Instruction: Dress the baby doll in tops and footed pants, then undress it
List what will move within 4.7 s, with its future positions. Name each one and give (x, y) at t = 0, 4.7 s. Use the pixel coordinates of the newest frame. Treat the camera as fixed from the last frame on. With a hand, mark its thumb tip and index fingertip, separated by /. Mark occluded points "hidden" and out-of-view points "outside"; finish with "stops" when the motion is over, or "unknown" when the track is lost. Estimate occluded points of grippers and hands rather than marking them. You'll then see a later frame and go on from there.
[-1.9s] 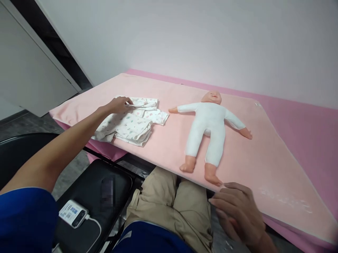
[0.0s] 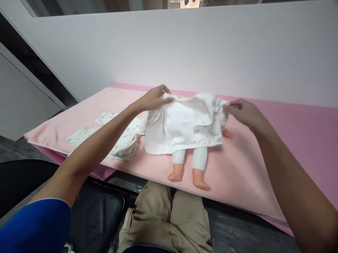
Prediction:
white baby top with pink print: (182, 123) (196, 129)
left hand: (173, 99)/(168, 95) (163, 110)/(159, 111)

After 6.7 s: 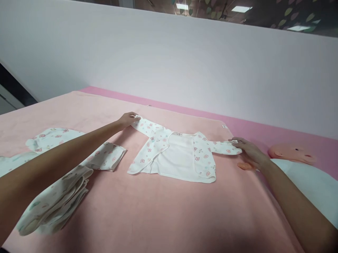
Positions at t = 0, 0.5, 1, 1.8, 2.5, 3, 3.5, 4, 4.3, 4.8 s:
left hand: (145, 119)/(139, 118) (172, 130)/(172, 125) (187, 130)/(188, 130) (189, 131)/(191, 134) (198, 133)/(195, 134) (193, 133)/(192, 130) (191, 135)/(193, 134) (195, 137)/(191, 135) (196, 135)/(194, 133) (196, 158)/(196, 152)

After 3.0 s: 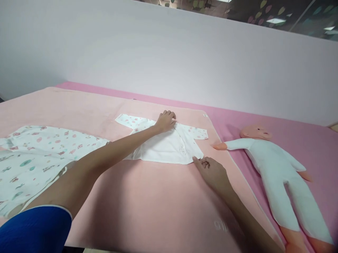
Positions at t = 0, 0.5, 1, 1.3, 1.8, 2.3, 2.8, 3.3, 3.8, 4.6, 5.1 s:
left hand: (175, 121)/(175, 119) (173, 123)/(176, 123) (177, 125)/(175, 124) (179, 124)/(178, 122) (175, 142)/(176, 137) (194, 187)/(199, 173) (177, 134)/(178, 130) (152, 149)/(151, 141) (131, 150)/(126, 152) (153, 155)/(151, 141) (126, 156)/(135, 151)
right hand: (195, 157)/(201, 167) (192, 165)/(197, 171) (201, 135)/(208, 138) (207, 135)/(213, 138) (199, 149)/(206, 153) (206, 151)/(211, 153) (190, 162)/(185, 148) (187, 153)/(184, 146) (145, 133)/(152, 132) (161, 125)/(165, 122) (160, 127)/(163, 127)

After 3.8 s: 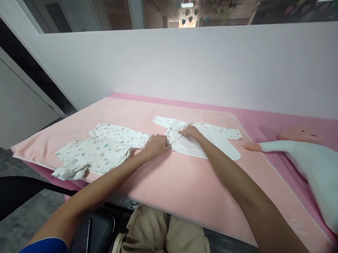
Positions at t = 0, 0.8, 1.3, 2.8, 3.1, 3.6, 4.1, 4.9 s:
left hand: (169, 144)/(165, 145) (188, 149)/(186, 137) (166, 148)/(172, 145) (178, 156)/(176, 144) (176, 159)/(175, 152) (178, 122)/(177, 121) (178, 122)/(174, 122) (179, 134)/(176, 123)
right hand: (177, 132)/(183, 131) (190, 126)/(193, 124) (189, 127)/(191, 128) (182, 125)/(181, 122) (182, 125)/(182, 122) (183, 125)/(183, 123) (182, 125)/(183, 123) (178, 127)/(181, 121)

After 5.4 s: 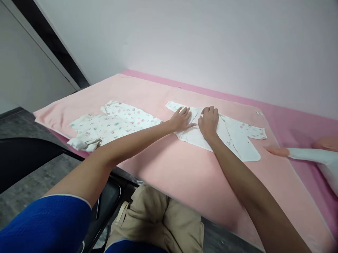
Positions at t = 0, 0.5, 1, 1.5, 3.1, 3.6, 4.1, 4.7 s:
black smartphone: hidden (84, 212) (93, 201) stops
left hand: (198, 124)/(194, 113) (112, 195)/(109, 189) (95, 197)/(86, 200) (90, 213)/(86, 201) (90, 205)/(86, 201) unknown
right hand: (200, 113)/(200, 112) (162, 229)/(171, 247) (145, 210)/(156, 215) (154, 202)/(162, 208) stops

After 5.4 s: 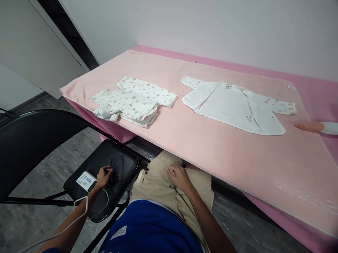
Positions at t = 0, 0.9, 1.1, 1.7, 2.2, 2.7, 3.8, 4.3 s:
black smartphone: (117, 169) (117, 168) (117, 168) (124, 162) (131, 157) (152, 159) (153, 163) (152, 162)
right hand: (168, 169)/(175, 175) (169, 170)/(175, 176) (169, 170)/(175, 176) (168, 170)/(175, 176) (168, 167)/(173, 173) (162, 153)/(160, 154) (161, 152)/(163, 158) (161, 153)/(163, 158)

